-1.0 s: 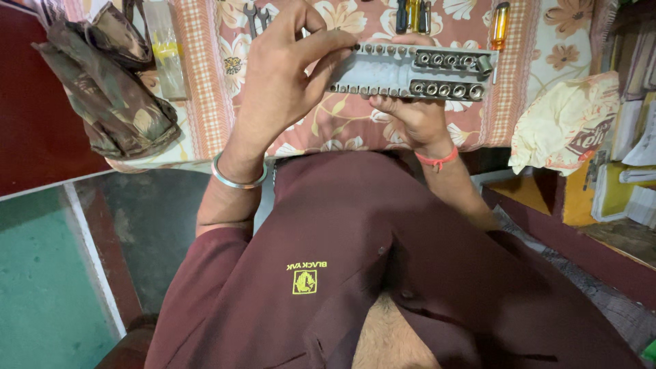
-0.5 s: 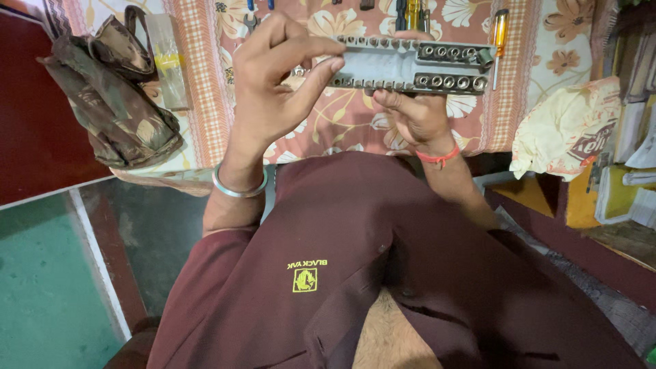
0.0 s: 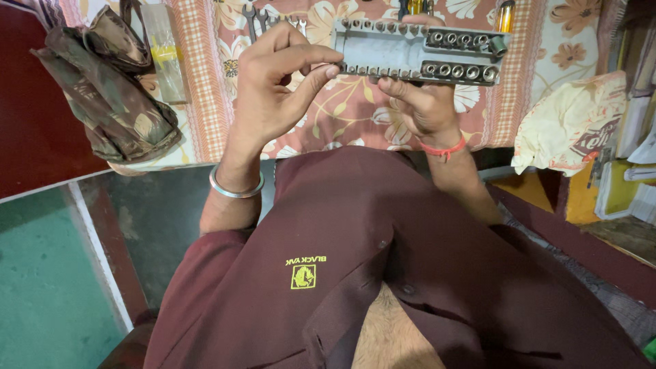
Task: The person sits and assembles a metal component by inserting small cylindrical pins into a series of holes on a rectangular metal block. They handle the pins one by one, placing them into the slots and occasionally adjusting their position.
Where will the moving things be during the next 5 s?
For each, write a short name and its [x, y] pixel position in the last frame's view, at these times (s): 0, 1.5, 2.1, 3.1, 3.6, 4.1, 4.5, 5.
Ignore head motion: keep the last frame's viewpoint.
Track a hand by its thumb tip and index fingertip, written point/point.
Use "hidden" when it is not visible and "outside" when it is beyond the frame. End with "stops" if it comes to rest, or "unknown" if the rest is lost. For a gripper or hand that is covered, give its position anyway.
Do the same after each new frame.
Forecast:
grey socket set tray: [418, 53] [412, 57] [418, 53] [408, 60] [409, 58] [402, 60] stops
left hand: [336, 71]/[334, 56] [336, 75]/[334, 56] [293, 76]/[290, 37] [325, 76]/[320, 70] [327, 81]/[322, 62] [335, 83]/[334, 70] [334, 82]/[336, 70] [331, 90]/[339, 76]
right hand: [381, 83]/[408, 22] [374, 86]/[403, 30] [383, 86]/[412, 25] [370, 92]/[397, 35] [373, 88]/[400, 30] [369, 90]/[395, 35] [369, 92]/[396, 36] [371, 98]/[393, 39]

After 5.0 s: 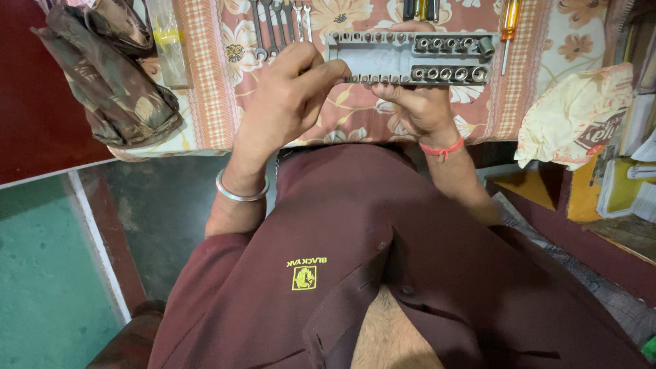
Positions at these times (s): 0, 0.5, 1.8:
grey socket set tray: [409, 58] [407, 59] [423, 48]
left hand: [333, 85]/[342, 71] [335, 83]/[341, 70] [268, 57]/[309, 20]
right hand: [374, 93]/[399, 31] [372, 93]/[397, 34] [393, 73]/[413, 34]

